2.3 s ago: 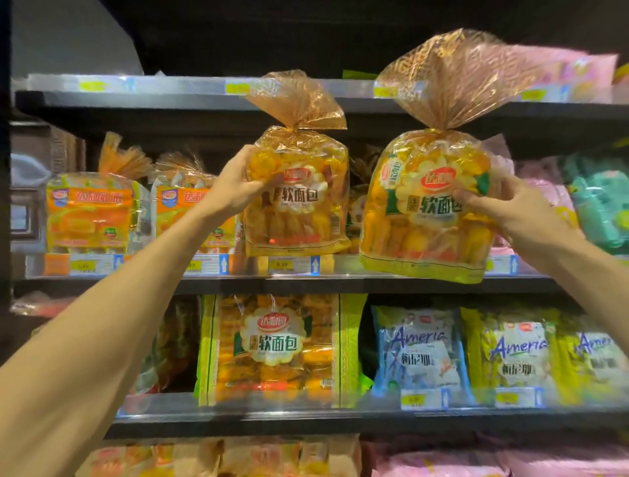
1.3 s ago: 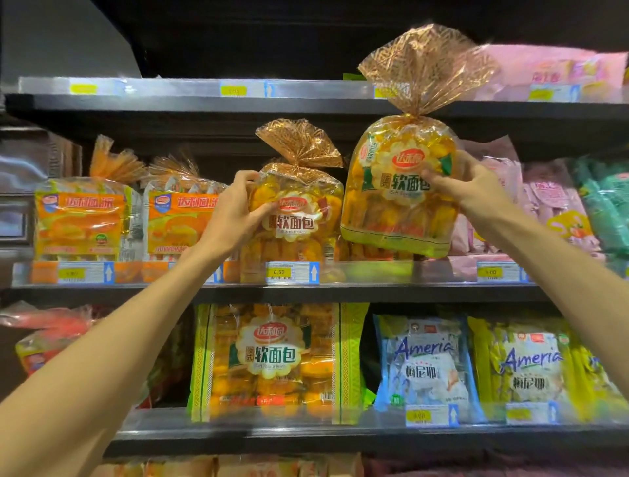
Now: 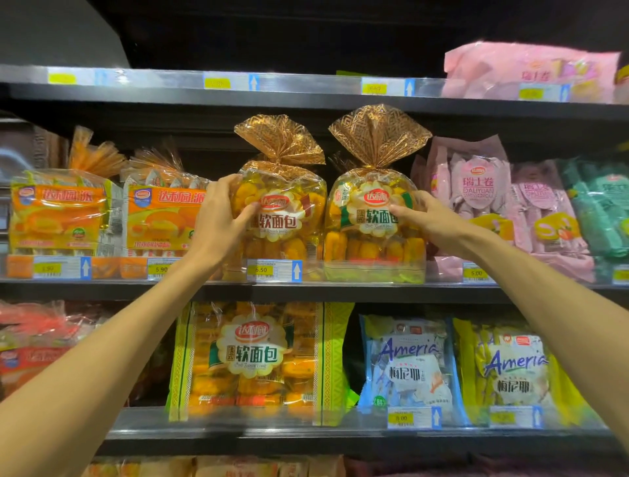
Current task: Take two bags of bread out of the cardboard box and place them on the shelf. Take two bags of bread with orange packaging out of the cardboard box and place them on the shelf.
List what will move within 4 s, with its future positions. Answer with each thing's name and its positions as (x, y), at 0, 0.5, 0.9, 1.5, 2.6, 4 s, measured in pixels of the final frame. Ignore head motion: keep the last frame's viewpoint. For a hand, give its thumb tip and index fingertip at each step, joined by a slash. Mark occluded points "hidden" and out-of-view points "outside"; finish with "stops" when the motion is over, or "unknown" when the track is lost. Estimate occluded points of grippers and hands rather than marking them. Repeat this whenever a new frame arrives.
gold-tied yellow bread bag with maroon label: (278, 218) (278, 217) (284, 215) (280, 232) hidden hidden
gold-tied bread bag with green trim: (375, 218) (376, 220) (379, 218) (387, 231) hidden hidden
left hand: (260, 202)/(240, 175) (256, 204)/(232, 167) (277, 218)/(264, 168) (371, 438)/(354, 366) outside outside
right hand: (386, 209)/(396, 199) (389, 209)/(410, 177) (396, 210)/(419, 166) (426, 409)/(420, 342) outside outside

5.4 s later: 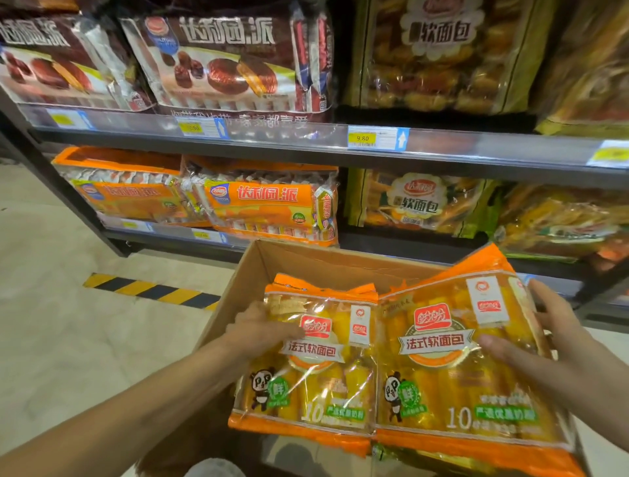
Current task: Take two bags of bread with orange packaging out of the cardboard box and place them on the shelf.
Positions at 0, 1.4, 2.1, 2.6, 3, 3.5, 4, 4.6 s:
orange-edged panda bread pack: (310, 362) (280, 157) hidden outside outside outside outside outside
orange-edged panda bread pack: (462, 359) (598, 213) hidden outside hidden hidden outside outside
left hand: (315, 332)/(284, 316) (223, 164)/(223, 98) unknown
right hand: (475, 330)/(515, 272) outside/(618, 170) unknown

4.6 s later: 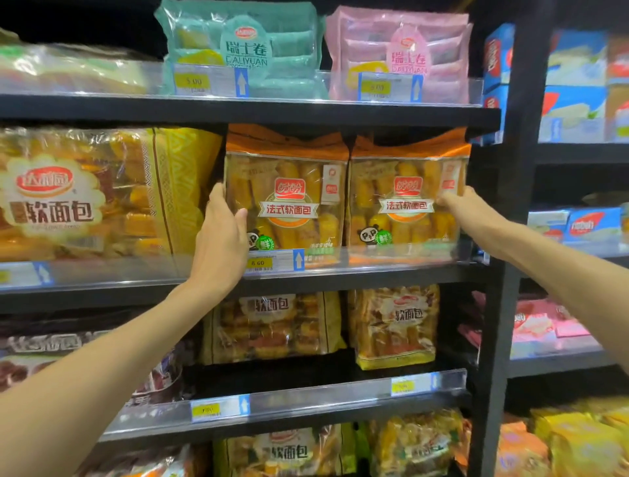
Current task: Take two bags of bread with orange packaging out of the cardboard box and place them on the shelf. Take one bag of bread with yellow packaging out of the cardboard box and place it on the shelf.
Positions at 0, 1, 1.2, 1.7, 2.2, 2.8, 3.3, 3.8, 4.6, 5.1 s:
wide yellow-edged bread pack: hidden outside outside outside outside outside outside outside (268, 393) (273, 348)
left hand: (241, 207)/(221, 180) (214, 407)/(216, 342) outside outside outside outside outside outside (194, 381)/(193, 365) (213, 332)/(200, 325)
right hand: (430, 195)/(442, 190) (319, 385)/(318, 315) outside/(261, 473) outside outside outside outside outside (360, 367)/(360, 367) (345, 323)/(346, 327)

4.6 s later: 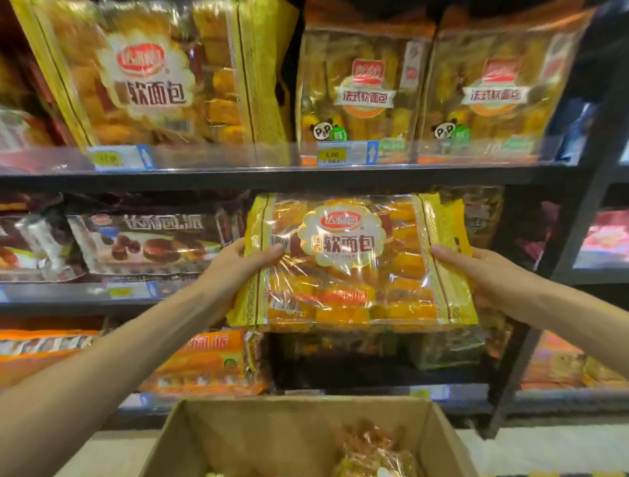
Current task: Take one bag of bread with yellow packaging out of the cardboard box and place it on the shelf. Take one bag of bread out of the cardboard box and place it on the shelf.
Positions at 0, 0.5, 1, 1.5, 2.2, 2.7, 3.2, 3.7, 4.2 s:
wide yellow-edged bread pack: (349, 261) (346, 234) (341, 233) (337, 222) (332, 236) stops
gold-tied yellow bread bag with maroon label: (374, 462) (374, 462) (374, 462) (374, 462) (374, 462) (374, 462) (374, 462) (374, 462) outside
left hand: (284, 249)/(276, 243) (290, 219)/(275, 216) (286, 222)/(272, 224) (286, 209)/(266, 213) (279, 239)/(266, 227) (277, 248)/(256, 228) (279, 288)/(263, 260) outside/(292, 436) outside
right hand: (430, 249)/(423, 256) (411, 219)/(410, 225) (402, 217)/(401, 231) (395, 204)/(414, 209) (393, 231)/(403, 227) (395, 239)/(409, 224) (403, 268)/(418, 237) (360, 411)/(361, 354) (373, 457)/(370, 401)

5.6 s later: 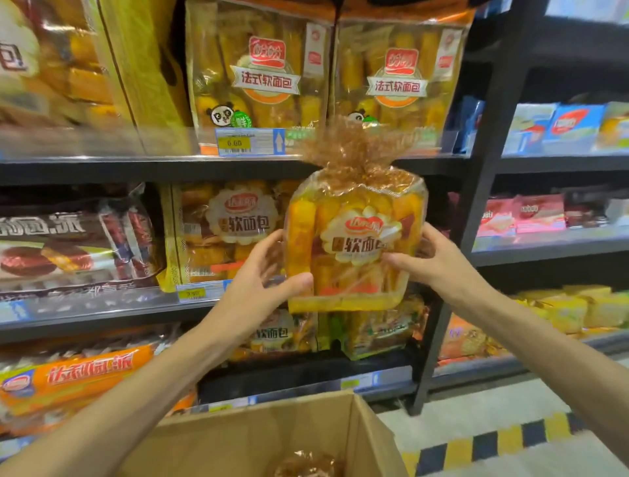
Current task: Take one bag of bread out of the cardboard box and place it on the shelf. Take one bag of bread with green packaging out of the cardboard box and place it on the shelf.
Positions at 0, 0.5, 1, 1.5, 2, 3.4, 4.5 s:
gold-tied yellow bread bag with maroon label: (354, 241) (382, 215) (383, 227) (383, 224) (381, 224) (321, 268) (321, 268)
left hand: (311, 275)/(287, 228) (274, 302)/(273, 277) (287, 347)/(292, 310) (266, 373)/(273, 330) (240, 415)/(248, 357) outside outside
right hand: (386, 257)/(391, 228) (405, 228)/(418, 199) (402, 223)/(420, 209) (405, 218)/(423, 209) (394, 207)/(433, 201) outside/(262, 404) outside/(262, 453)

